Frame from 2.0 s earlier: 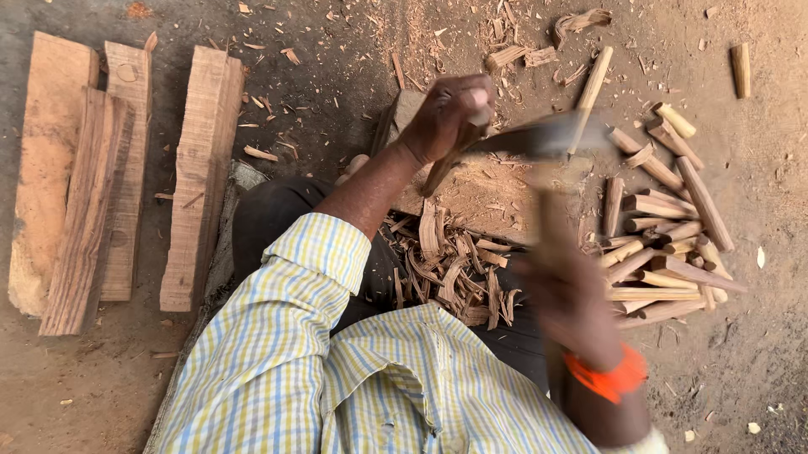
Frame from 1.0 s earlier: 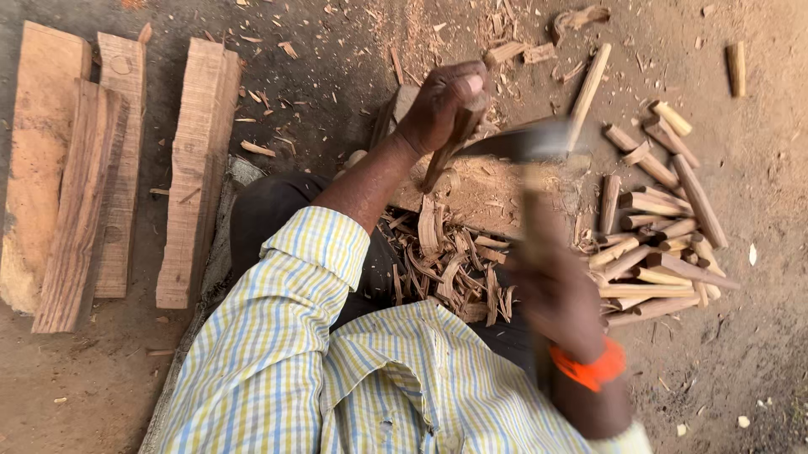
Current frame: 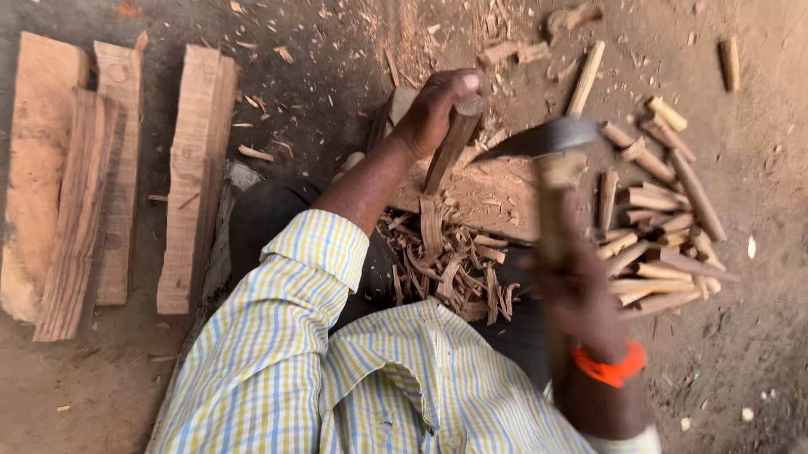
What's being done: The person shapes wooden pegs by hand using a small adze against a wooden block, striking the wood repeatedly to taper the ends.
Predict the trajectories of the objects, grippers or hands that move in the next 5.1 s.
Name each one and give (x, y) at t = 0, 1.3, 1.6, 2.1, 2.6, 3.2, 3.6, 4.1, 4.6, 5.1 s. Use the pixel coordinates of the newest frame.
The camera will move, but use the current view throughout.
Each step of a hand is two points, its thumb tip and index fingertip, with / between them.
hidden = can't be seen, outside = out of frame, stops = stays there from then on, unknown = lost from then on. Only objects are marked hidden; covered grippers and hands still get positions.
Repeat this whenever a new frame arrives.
adze with steel head and wooden handle: (555, 208) (669, 216) (567, 191) (538, 194) (517, 203) (652, 220) (599, 207) (562, 196) (485, 216) (543, 196)
left hand: (471, 79)/(484, 103) (460, 77)/(477, 98) (455, 69)/(472, 94) (455, 75)/(476, 84) (463, 71)/(480, 84) (470, 87)/(478, 109) (458, 87)/(480, 103) (448, 80)/(469, 96) (455, 60)/(464, 67) (462, 72)/(473, 97)
right hand: (539, 268)/(560, 199) (595, 275)/(695, 211) (541, 252)/(580, 173) (520, 256)/(559, 177) (507, 250)/(534, 186) (587, 280)/(674, 224) (566, 266)/(620, 196) (534, 257)/(567, 185) (485, 266)/(501, 210) (527, 261)/(556, 188)

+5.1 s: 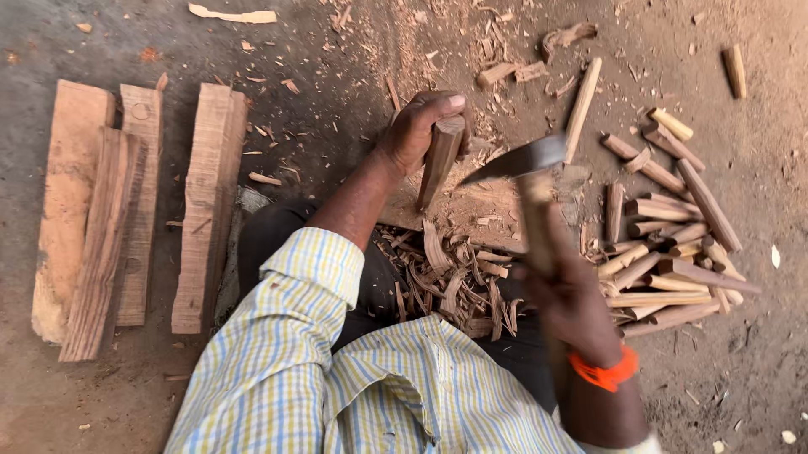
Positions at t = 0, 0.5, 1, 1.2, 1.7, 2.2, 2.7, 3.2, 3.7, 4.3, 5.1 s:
adze with steel head and wooden handle: (539, 217) (548, 209) (542, 213) (672, 222) (604, 213) (603, 209) (563, 203) (487, 236) (510, 216) (524, 227) (501, 227)
faceted brown wooden peg: (438, 163) (443, 171) (443, 172) (444, 171) (443, 169) (441, 169) (441, 168) (441, 171) (438, 164) (456, 148) (439, 166)
left hand: (454, 103)/(467, 125) (460, 118)/(467, 136) (460, 117)/(468, 138) (460, 114)/(472, 122) (458, 109)/(467, 130) (461, 112)/(463, 130) (457, 111)/(461, 129) (453, 106)/(472, 106) (453, 102)/(470, 108) (463, 100)/(471, 86) (452, 104)/(463, 127)
right hand: (528, 281)/(551, 209) (528, 266)/(570, 185) (528, 270)/(564, 197) (614, 273)/(670, 225) (571, 275)/(634, 199) (579, 275)/(631, 196) (544, 267)/(586, 192) (518, 268)/(508, 222) (500, 271)/(518, 200) (488, 284)/(500, 217) (495, 274)/(508, 210)

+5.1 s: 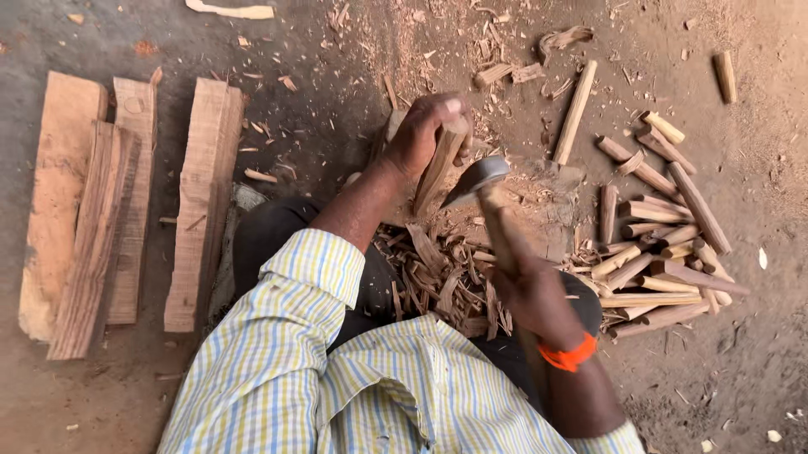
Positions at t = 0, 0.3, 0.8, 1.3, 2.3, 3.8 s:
adze with steel head and wooden handle: (500, 227) (697, 223) (750, 255) (744, 249) (682, 227) (549, 213)
left hand: (454, 103)/(463, 126) (455, 110)/(469, 130) (459, 113)/(467, 133) (459, 112)/(469, 131) (450, 101)/(466, 119) (456, 96)/(473, 109)
right hand: (494, 274)/(508, 209) (613, 277)/(736, 219) (618, 284)/(736, 209) (627, 287)/(692, 238) (607, 272)/(722, 206) (517, 277)/(540, 200)

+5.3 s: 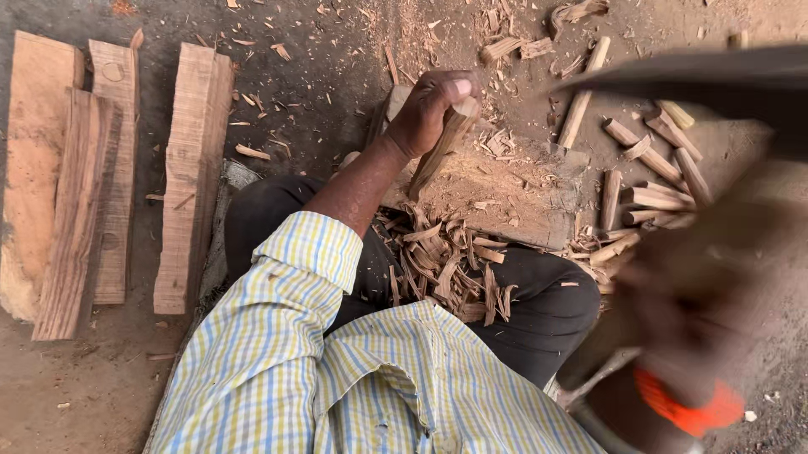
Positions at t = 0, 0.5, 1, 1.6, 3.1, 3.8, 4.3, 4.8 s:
adze with steel head and wooden handle: (720, 227) (697, 219) (692, 217) (510, 203) (565, 210) (520, 196) (482, 224) (508, 223)
left hand: (456, 88)/(470, 109) (455, 82)/(474, 102) (462, 80)/(478, 102) (457, 79)/(471, 101) (453, 87)/(469, 110) (450, 74)/(467, 96) (442, 64)/(457, 82) (484, 89)/(470, 80)
right hand: (589, 279)/(643, 216) (610, 277)/(706, 214) (602, 277)/(707, 216) (501, 249)/(520, 182) (558, 276)/(610, 188) (509, 254)/(528, 181) (482, 257)/(497, 193) (496, 267)/(524, 209)

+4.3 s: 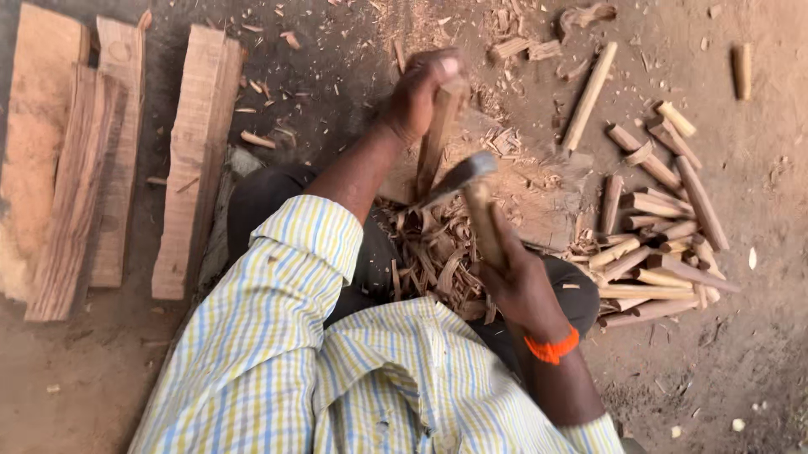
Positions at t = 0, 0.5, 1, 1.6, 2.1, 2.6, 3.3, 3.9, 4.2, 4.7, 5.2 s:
adze with steel head and wooden handle: (485, 224) (510, 224) (497, 223) (654, 251) (703, 240) (500, 220) (505, 224) (503, 212) (652, 223) (645, 215) (619, 205)
faceted brown wooden peg: (437, 139) (458, 139) (455, 134) (458, 153) (454, 156) (453, 147) (467, 125) (467, 133) (466, 138) stops
left hand: (449, 62)/(463, 81) (491, 89)/(477, 79) (463, 60)/(477, 85) (479, 97)/(486, 117) (472, 99)/(471, 122) (480, 87)/(480, 96) (462, 47)/(494, 69) (483, 74)/(486, 92) (480, 85)/(488, 101) (479, 84)/(486, 98) (470, 82)/(481, 98)
right hand: (484, 257)/(501, 193) (498, 267)/(527, 210) (488, 265)/(514, 207) (589, 289)/(693, 225) (615, 288)/(734, 227) (492, 261)/(514, 202) (488, 263)/(521, 204) (495, 260)/(519, 197) (595, 262)/(703, 191) (587, 256)/(702, 187) (576, 249)/(679, 175)

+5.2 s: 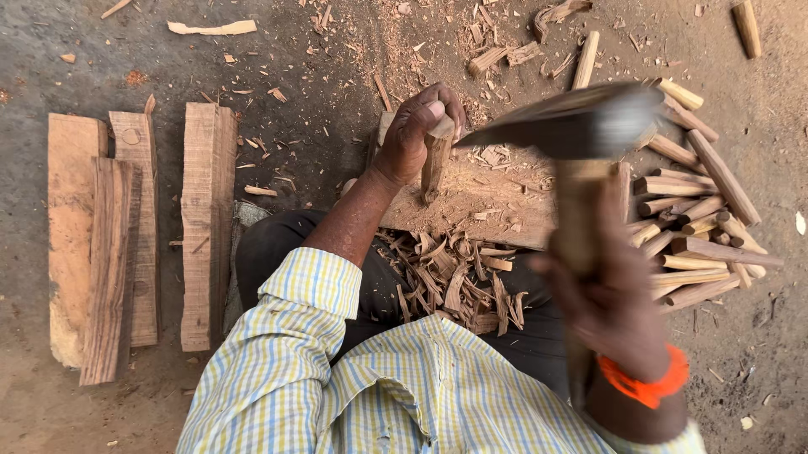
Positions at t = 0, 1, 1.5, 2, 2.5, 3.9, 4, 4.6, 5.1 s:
adze with steel head and wooden handle: (581, 214) (499, 209) (493, 210) (483, 214) (572, 214) (564, 219) (502, 214) (516, 209) (478, 228)
left hand: (434, 111)/(451, 121) (430, 107)/(444, 119) (425, 100)/(437, 110) (424, 95)/(440, 106) (438, 112)/(450, 132) (436, 112)/(453, 131) (438, 110)/(455, 129) (438, 101)/(459, 118) (433, 96)/(451, 114)
right hand: (552, 260)/(627, 180) (506, 262)/(518, 183) (500, 257)/(507, 181) (485, 257)/(494, 194) (534, 261)/(579, 167) (535, 268)/(572, 187) (501, 266)/(508, 195) (509, 259)/(530, 177) (501, 268)/(508, 193)

